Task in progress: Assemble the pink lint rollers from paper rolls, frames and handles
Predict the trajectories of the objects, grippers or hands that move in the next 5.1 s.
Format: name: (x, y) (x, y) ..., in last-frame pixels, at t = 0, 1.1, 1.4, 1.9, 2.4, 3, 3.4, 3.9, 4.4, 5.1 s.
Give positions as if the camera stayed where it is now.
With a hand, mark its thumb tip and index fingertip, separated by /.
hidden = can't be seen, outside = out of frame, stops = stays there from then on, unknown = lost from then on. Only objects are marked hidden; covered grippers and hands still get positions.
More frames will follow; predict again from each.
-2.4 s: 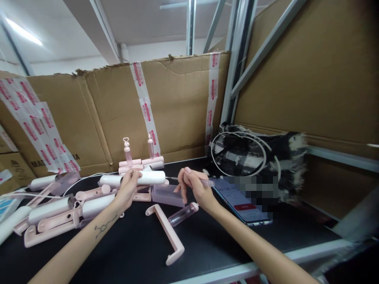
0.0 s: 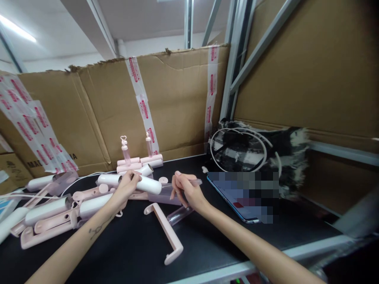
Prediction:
clear-handled screwdriver: (185, 184) (179, 177) (182, 187) (188, 165) (177, 179) (155, 209) (157, 212) (148, 206) (150, 199) hidden
white paper roll: (147, 185) (139, 168) (162, 192) (177, 161) stops
translucent purple cover: (162, 195) (162, 195) (167, 199) (176, 167) (176, 163) stops
pink roller frame: (166, 230) (166, 230) (166, 230) (168, 233) (151, 202) (136, 192) (134, 197) (124, 190) (125, 181) (123, 194)
purple handle with heart loop: (179, 215) (179, 215) (179, 215) (181, 212) (177, 213) (155, 212) (158, 220) (147, 206) (145, 200) (152, 200)
left hand: (140, 177)/(140, 174) (130, 163)/(132, 162) (156, 183)/(150, 172) (161, 233)/(174, 223) (150, 198)/(155, 190) (144, 188)/(144, 181) (139, 195)/(136, 195) (133, 189)/(133, 188) (134, 182)/(132, 178) (136, 194)/(135, 200)
right hand: (175, 172)/(184, 189) (168, 186)/(167, 175) (175, 203)/(170, 175) (181, 171)/(183, 162) (157, 194)/(153, 192) (141, 210)/(143, 214) (133, 221)/(136, 221) (130, 211)/(135, 208) (137, 196)/(140, 194) unknown

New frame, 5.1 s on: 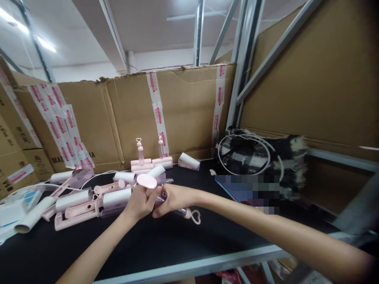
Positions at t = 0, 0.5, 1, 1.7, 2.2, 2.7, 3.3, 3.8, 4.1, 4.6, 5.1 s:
clear-handled screwdriver: hidden hidden hidden hidden hidden hidden hidden (185, 179) (193, 186) (174, 205) (174, 207)
pink roller frame: (147, 187) (153, 170) (151, 156) (183, 213) (196, 182) (183, 169) (187, 170) stops
purple handle with heart loop: (175, 191) (178, 192) (176, 179) (184, 174) (188, 172) hidden hidden hidden hidden hidden hidden
white paper roll: (164, 165) (164, 165) (164, 165) (164, 165) (164, 165) (164, 165) (168, 206) (133, 204) (137, 230) (140, 229) (143, 227)
translucent purple cover: hidden hidden hidden hidden hidden hidden (168, 209) (162, 192) stops
pink roller frame: (162, 160) (162, 160) (162, 160) (162, 160) (162, 160) (163, 154) (165, 197) (142, 200) (146, 223) (148, 220) (150, 218)
purple handle with heart loop: (161, 148) (161, 148) (161, 148) (161, 148) (161, 148) (163, 143) (167, 174) (179, 208) (171, 229) (169, 216) (170, 212)
left hand: (159, 187)/(156, 192) (163, 172)/(161, 176) (163, 160)/(160, 167) (180, 219)/(183, 208) (201, 185)/(202, 184) (205, 189)/(202, 175) (161, 213)/(152, 185) (128, 185)/(146, 182) (154, 207)/(148, 202) (154, 204)/(145, 199) (154, 202)/(148, 197)

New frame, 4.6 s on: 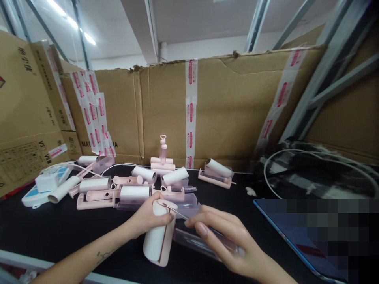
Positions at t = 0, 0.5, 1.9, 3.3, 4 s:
clear-handled screwdriver: (207, 231) (205, 232) (268, 267) (223, 234) (220, 234)
white paper roll: (155, 238) (158, 238) (211, 232) (167, 203) (167, 202)
pink roller frame: (168, 237) (171, 235) (234, 238) (227, 206) (227, 206)
purple handle with heart loop: (198, 244) (200, 240) (294, 253) (273, 240) (273, 240)
left hand: (175, 216)/(164, 206) (176, 214)/(168, 206) (216, 198)/(215, 203) (179, 208)/(176, 197) (179, 207)/(175, 198)
right hand: (200, 228)/(189, 230) (192, 231)/(184, 227) (253, 236)/(242, 231) (209, 226)/(198, 226) (209, 226)/(197, 227)

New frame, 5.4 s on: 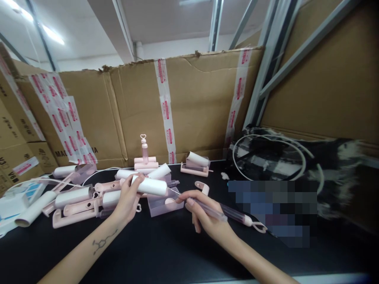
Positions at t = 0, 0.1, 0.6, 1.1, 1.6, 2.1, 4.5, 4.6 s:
clear-handled screwdriver: (201, 205) (201, 207) (195, 212) (203, 210) (196, 214) (216, 197) (236, 223) (217, 226)
white paper roll: (150, 186) (151, 187) (155, 194) (150, 188) (152, 192) (163, 192) (163, 197) (163, 197)
purple handle with heart loop: (238, 216) (238, 216) (238, 216) (238, 216) (238, 216) (238, 216) (203, 215) (191, 223)
left hand: (143, 176)/(143, 175) (144, 177)/(143, 176) (147, 179)/(147, 179) (144, 176)/(143, 175) (147, 180)/(145, 179) (159, 192)/(159, 182) unknown
right hand: (188, 199)/(181, 200) (187, 201)/(181, 203) (182, 205)/(178, 211) (191, 202)/(185, 209) (185, 207)/(181, 217) (208, 191)/(199, 182) (220, 219)/(212, 206) (207, 226)/(200, 212)

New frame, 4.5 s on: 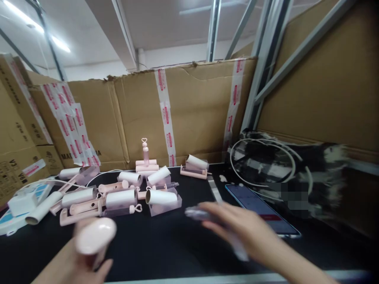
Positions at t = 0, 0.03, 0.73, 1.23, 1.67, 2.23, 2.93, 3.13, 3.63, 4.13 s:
clear-handled screwdriver: (227, 221) (211, 224) (224, 210) (210, 176) (204, 186) (213, 190) (213, 162) (210, 189) (215, 204) (220, 224)
white paper roll: (162, 197) (162, 197) (197, 194) (189, 171) stops
translucent purple cover: (165, 206) (165, 206) (200, 204) (194, 179) (190, 177) stops
pink roller frame: hidden hidden (218, 241) (203, 191) (192, 186) stops
purple handle with heart loop: (198, 214) (187, 221) hidden hidden hidden hidden hidden hidden hidden (207, 184)
white paper roll: hidden hidden hidden hidden hidden (165, 177) (177, 182) (157, 185) (145, 200) (156, 212)
translucent purple cover: hidden hidden hidden hidden hidden (168, 184) (172, 207) (165, 212) stops
pink roller frame with handle: (147, 166) (147, 166) (147, 166) (147, 166) (146, 166) (161, 165) (183, 169) (175, 179) (158, 202) (171, 221)
right hand: (214, 218)/(207, 205) (202, 224)/(196, 211) (213, 213)/(212, 208) (199, 177)/(197, 173) (197, 190)/(193, 175) (196, 192)/(194, 178) (200, 158)/(194, 152) (193, 187)/(187, 172) (213, 225)/(192, 202) (196, 219)/(202, 247)

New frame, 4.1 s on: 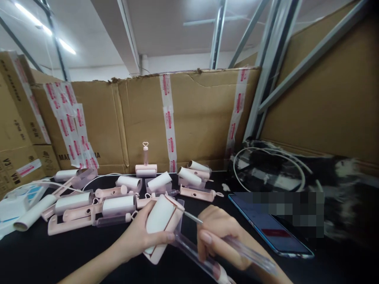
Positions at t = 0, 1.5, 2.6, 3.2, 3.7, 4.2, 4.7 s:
clear-handled screwdriver: (231, 242) (232, 223) (196, 228) (207, 217) (202, 218) stops
white paper roll: (158, 222) (168, 219) (148, 205) (142, 189) (145, 196) stops
pink roller frame with handle: (172, 233) (207, 228) stops
left hand: (174, 235)/(166, 201) (177, 231)/(169, 204) (152, 208)/(154, 190) (143, 186)/(139, 178) (140, 189)/(138, 186) stops
right hand: (204, 235)/(210, 268) (214, 207)/(199, 197) (175, 215)/(162, 212) (186, 197)/(173, 191) (185, 200)/(170, 202) (188, 201)/(171, 206) (189, 199)/(169, 197)

